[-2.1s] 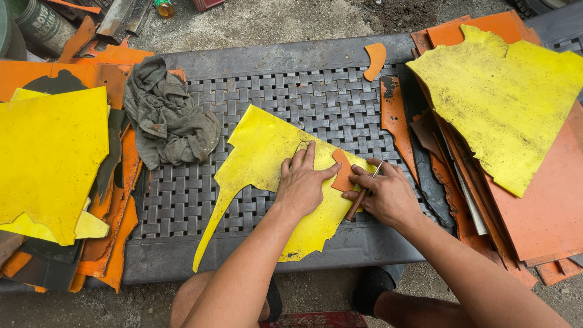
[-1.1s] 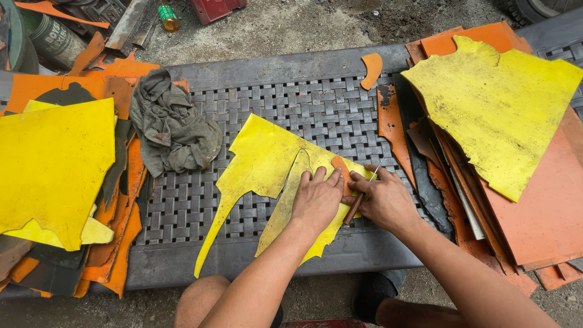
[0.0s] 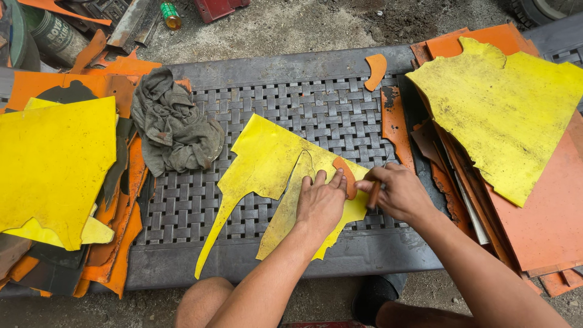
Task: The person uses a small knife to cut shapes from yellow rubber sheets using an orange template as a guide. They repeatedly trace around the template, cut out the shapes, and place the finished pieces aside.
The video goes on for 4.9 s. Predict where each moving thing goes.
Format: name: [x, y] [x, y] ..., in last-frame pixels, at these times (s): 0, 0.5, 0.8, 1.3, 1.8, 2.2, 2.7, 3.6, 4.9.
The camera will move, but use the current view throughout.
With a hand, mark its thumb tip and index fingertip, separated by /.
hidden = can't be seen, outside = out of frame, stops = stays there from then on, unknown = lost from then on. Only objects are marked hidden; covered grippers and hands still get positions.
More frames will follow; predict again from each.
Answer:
curved orange template: [348, 176] [347, 176] [347, 175] [349, 177] [348, 178] [347, 179] [346, 181] [347, 195] [344, 180]
small wooden-handled knife: [374, 192] [382, 154] [378, 156] [375, 217] [379, 221] [376, 218] [355, 145] [322, 157] [402, 144]
left hand: [331, 194]/[340, 177] [329, 193]/[338, 177] [332, 193]/[340, 176] [335, 193]/[340, 176] [360, 173]/[359, 175] [360, 174]/[359, 178] [381, 189]/[380, 179] [362, 188]/[361, 187] [359, 206]/[355, 203]
right hand: [357, 186]/[365, 179] [365, 147]/[357, 154] [361, 148]/[353, 156] [362, 198]/[366, 207] [359, 202]/[358, 212] [357, 200]/[363, 210] [336, 151]/[351, 152] [321, 172]/[329, 168] [375, 148]/[383, 151]

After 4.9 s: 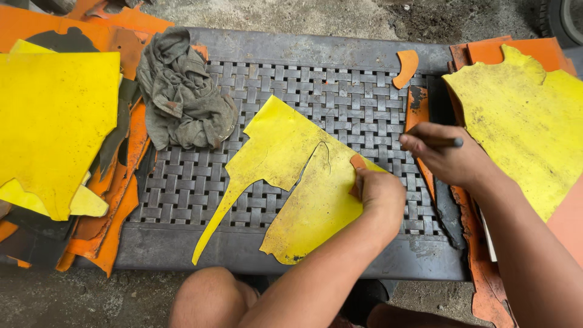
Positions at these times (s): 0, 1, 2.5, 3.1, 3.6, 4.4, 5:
yellow rubber sheet with a long thin tail: [302, 164] [302, 164] [300, 179] [297, 196] stops
curved orange template: [358, 170] [319, 213] [339, 222] [361, 214] [368, 204] [365, 201] [364, 200]
small wooden-handled knife: [437, 142] [443, 283] [393, 211] [391, 226] [394, 225] [388, 222] [388, 221]
left hand: [373, 201]/[368, 198] [315, 236]/[309, 215] [310, 253]/[289, 233] [359, 241]/[347, 209] [356, 226]/[355, 191] [352, 219]/[357, 191] [351, 219]/[356, 190]
right hand: [406, 142]/[412, 146] [419, 280]/[415, 267] [381, 209]/[390, 207] [380, 226]/[391, 216] [371, 231]/[393, 215] [366, 226]/[379, 189] [365, 227]/[377, 187]

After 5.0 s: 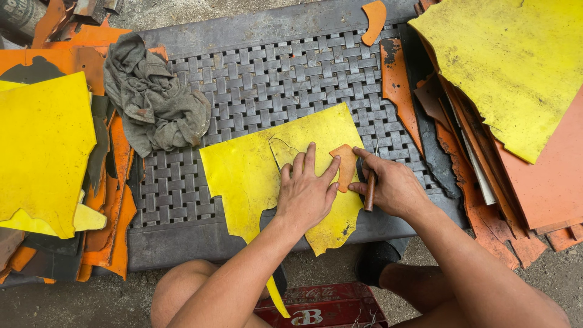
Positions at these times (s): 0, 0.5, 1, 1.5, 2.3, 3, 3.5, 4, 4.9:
curved orange template: [346, 167] [346, 166] [346, 166] [347, 166] [350, 154] [348, 155] [349, 151] [343, 149] [331, 145]
small wooden-handled knife: [371, 182] [371, 183] [370, 183] [371, 182] [412, 124] [391, 142] [385, 222] [342, 233] [465, 210]
left hand: [335, 186]/[337, 158] [336, 185]/[337, 158] [336, 185]/[337, 157] [317, 180]/[338, 158] [331, 179]/[341, 156] [331, 179]/[341, 158] [341, 171]/[339, 172] [355, 163]/[357, 164] [350, 170]/[352, 163]
right hand: [349, 191]/[356, 152] [349, 191]/[356, 157] [348, 190]/[356, 151] [349, 191]/[356, 150] [393, 109]/[372, 127] [370, 135]/[362, 146] [364, 201]/[356, 201] [331, 215]/[336, 205] [450, 169]/[434, 154]

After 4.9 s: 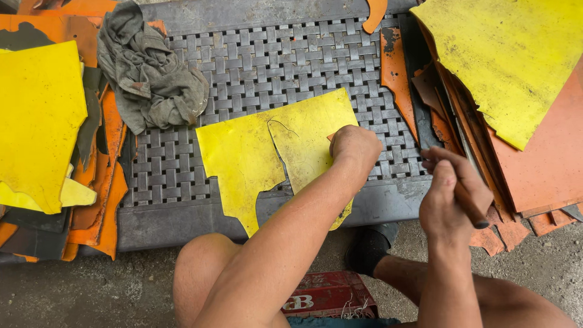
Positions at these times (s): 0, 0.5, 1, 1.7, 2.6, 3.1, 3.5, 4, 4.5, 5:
yellow rubber sheet with a long thin tail: [273, 152] [273, 152] [273, 152] [273, 152] [273, 152] [273, 152] [290, 166] [280, 147] [283, 138] [285, 135]
curved orange template: [331, 138] [340, 174] [341, 171] [347, 162] [343, 159] [290, 216] [308, 214] [266, 188] [290, 189] [314, 191]
small wooden-handled knife: [462, 197] [342, 128] [342, 129] [356, 98] [424, 79] [389, 143] [362, 138] [372, 142] [404, 141] [433, 135]
left hand: [349, 163]/[350, 157] [359, 165]/[359, 169] [356, 167]/[356, 169] [355, 165]/[351, 163] [356, 172]/[349, 151] [321, 278]/[284, 225] [321, 259]/[302, 216] [266, 221]/[257, 193] [234, 185]/[244, 169] [311, 178]/[318, 177]
right hand: [449, 158]/[434, 145] [325, 142]/[341, 150] [326, 144]/[342, 151] [333, 103]/[342, 117] [390, 86]/[397, 95] [374, 150]/[381, 128] [344, 155]/[357, 129] [364, 152]/[375, 135] [392, 148]/[405, 139] [417, 141]/[434, 137]

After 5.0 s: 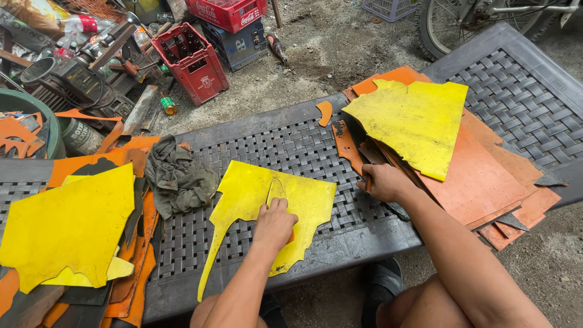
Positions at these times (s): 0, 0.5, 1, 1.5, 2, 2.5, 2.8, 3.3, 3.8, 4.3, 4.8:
curved orange template: [291, 235] [307, 216] [320, 198] [316, 207] [321, 210] [324, 191] [326, 193] stops
small wooden-handled knife: [368, 180] [361, 188] [348, 195] [348, 193] [347, 193] [344, 197] [341, 197] [339, 195] [340, 193] [346, 187] [346, 188]
left hand: [287, 225]/[293, 224] [310, 216]/[296, 194] [331, 212]/[316, 189] [299, 205]/[307, 199] [311, 195]/[318, 197] [310, 190]/[309, 180] [322, 210]/[320, 192] [319, 213]/[321, 188] [317, 207]/[320, 187] [321, 212]/[321, 187] [325, 213]/[321, 189]
right hand: [358, 186]/[370, 182] [351, 195]/[360, 187] [341, 200]/[346, 187] [340, 194]/[341, 182] [339, 195]/[341, 183] [336, 203]/[334, 185] [334, 210]/[334, 184] [333, 210]/[335, 185] [332, 205]/[331, 177] [336, 195]/[335, 174] [339, 192]/[345, 186]

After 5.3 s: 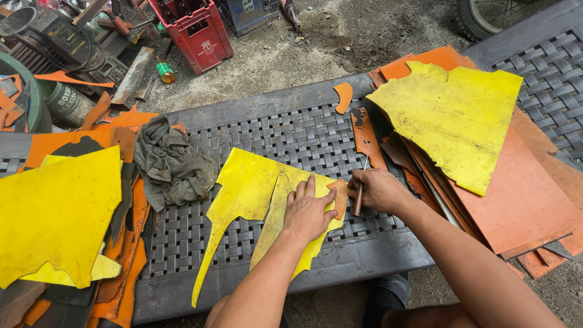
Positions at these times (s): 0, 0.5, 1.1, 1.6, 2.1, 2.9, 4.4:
yellow rubber sheet with a long thin tail: [271, 195] [271, 195] [271, 195] [271, 195] [269, 200] [275, 205] [286, 217]
curved orange template: [341, 199] [340, 201] [340, 201] [340, 202] [337, 201] [359, 215] [372, 262]
small wooden-handled knife: [360, 191] [359, 193] [361, 192] [361, 194] [358, 193] [351, 190] [408, 269]
left hand: [335, 215]/[336, 191] [332, 217]/[336, 194] [328, 212]/[336, 194] [310, 209]/[336, 193] [261, 173]/[257, 156] [222, 263]/[206, 253] [282, 324]/outside
right hand: [351, 195]/[362, 189] [351, 196]/[359, 190] [351, 197]/[359, 191] [351, 197]/[359, 192] [348, 197]/[360, 193] [341, 203]/[356, 186] [386, 253]/[406, 265]

